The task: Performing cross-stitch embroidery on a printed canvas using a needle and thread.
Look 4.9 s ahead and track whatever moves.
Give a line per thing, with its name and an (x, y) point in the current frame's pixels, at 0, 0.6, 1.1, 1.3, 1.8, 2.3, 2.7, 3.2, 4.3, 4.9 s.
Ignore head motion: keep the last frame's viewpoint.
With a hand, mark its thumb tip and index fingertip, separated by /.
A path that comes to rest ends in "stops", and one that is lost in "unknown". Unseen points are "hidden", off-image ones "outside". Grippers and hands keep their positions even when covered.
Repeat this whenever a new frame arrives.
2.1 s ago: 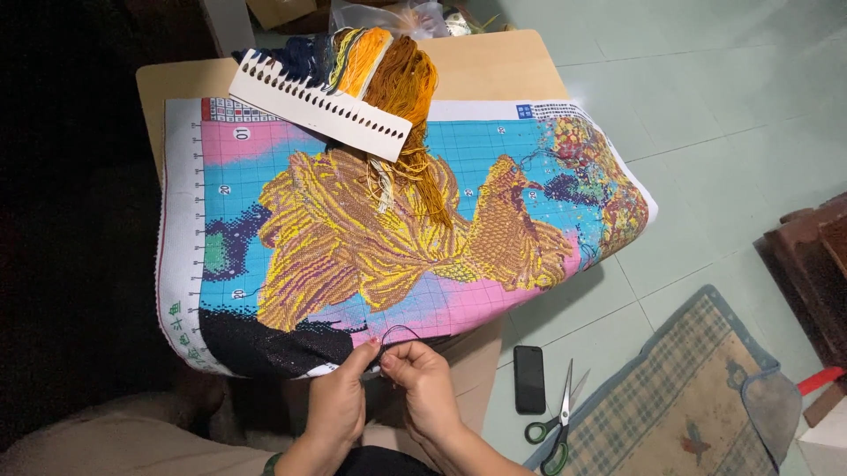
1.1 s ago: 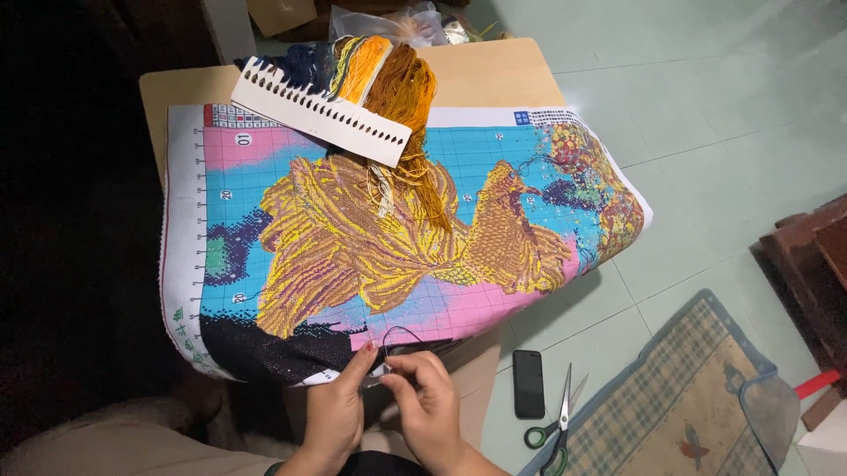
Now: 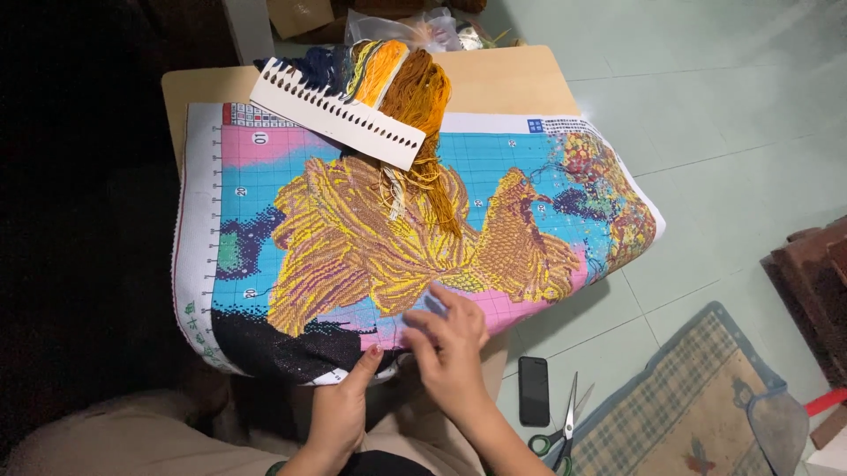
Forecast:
needle with black thread: (401, 331) (656, 357) (460, 342) (389, 370) (391, 359) (392, 356) (393, 357) (391, 359) (389, 356) (397, 345)
left hand: (374, 354)/(365, 330) (367, 346)/(360, 335) (373, 354)/(377, 348) (370, 353)/(381, 352) (376, 354)/(382, 352) (376, 354)/(383, 353) (378, 355)/(383, 355) (373, 348)/(381, 344) (375, 350)/(380, 344) (373, 349)/(370, 332)
right hand: (404, 336)/(402, 326) (743, 349)/(743, 363) (486, 353)/(483, 346) (399, 382)/(394, 376) (397, 370)/(393, 364) (398, 370)/(394, 363) (399, 366)/(397, 362) (395, 365)/(392, 364) (396, 361)/(393, 365) (396, 354)/(394, 335)

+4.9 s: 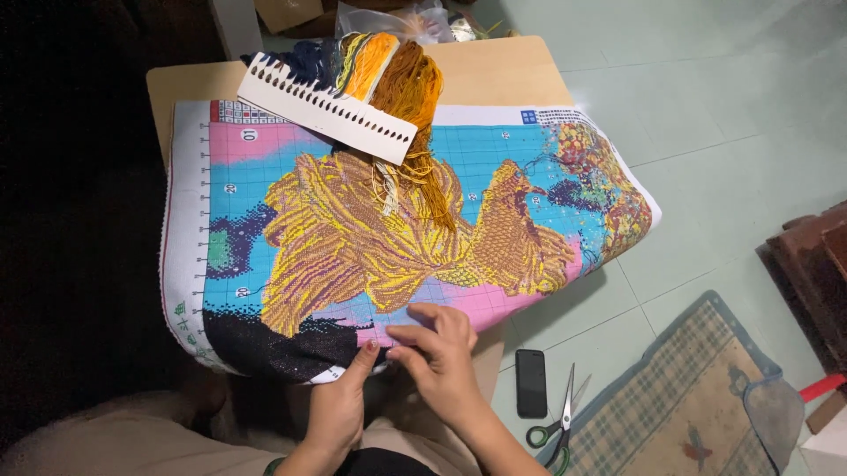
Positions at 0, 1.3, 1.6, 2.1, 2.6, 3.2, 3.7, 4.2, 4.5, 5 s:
needle with black thread: (392, 344) (570, 328) (401, 364) (385, 362) (386, 359) stops
left hand: (369, 348)/(366, 331) (360, 346)/(367, 343) (367, 352)/(376, 348) (369, 351)/(377, 349) (370, 352)/(370, 344) (372, 352)/(371, 350) (372, 354)/(374, 358) (369, 350)/(377, 346) stops
right hand: (391, 353)/(389, 334) (602, 323)/(609, 305) (419, 372)/(412, 364) (392, 375)/(387, 368) (394, 373)/(390, 360) stops

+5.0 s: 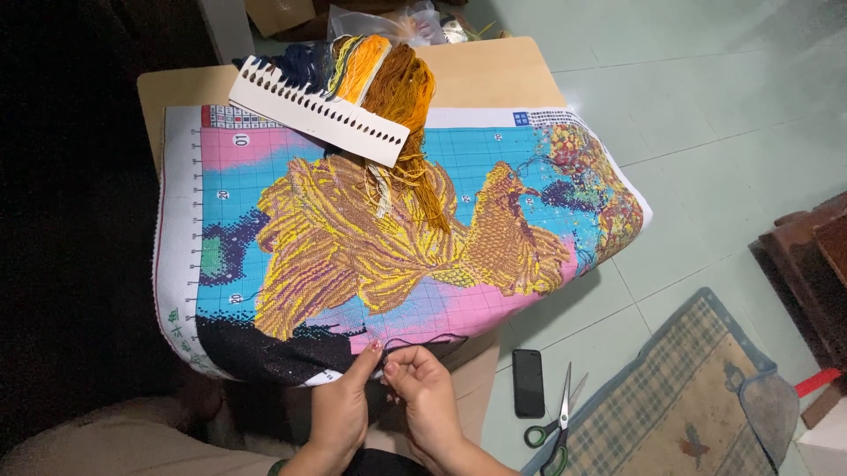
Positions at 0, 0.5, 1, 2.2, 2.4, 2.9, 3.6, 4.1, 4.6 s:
needle with black thread: (385, 356) (387, 352) (419, 336) (692, 361) (617, 344) (382, 365) (384, 360) stops
left hand: (372, 353)/(379, 349) (374, 358)/(380, 357) (373, 356)/(362, 337) (367, 353)/(343, 328) (366, 353)/(361, 337) (367, 356)/(373, 352) (366, 357)/(373, 355) (368, 359)/(366, 349) (369, 360)/(365, 350)
right hand: (389, 368)/(388, 365) (393, 358)/(392, 358) (426, 337)/(426, 317) (739, 347)/(748, 353) (659, 332)/(668, 327) (391, 378)/(386, 372) (391, 372)/(386, 363) stops

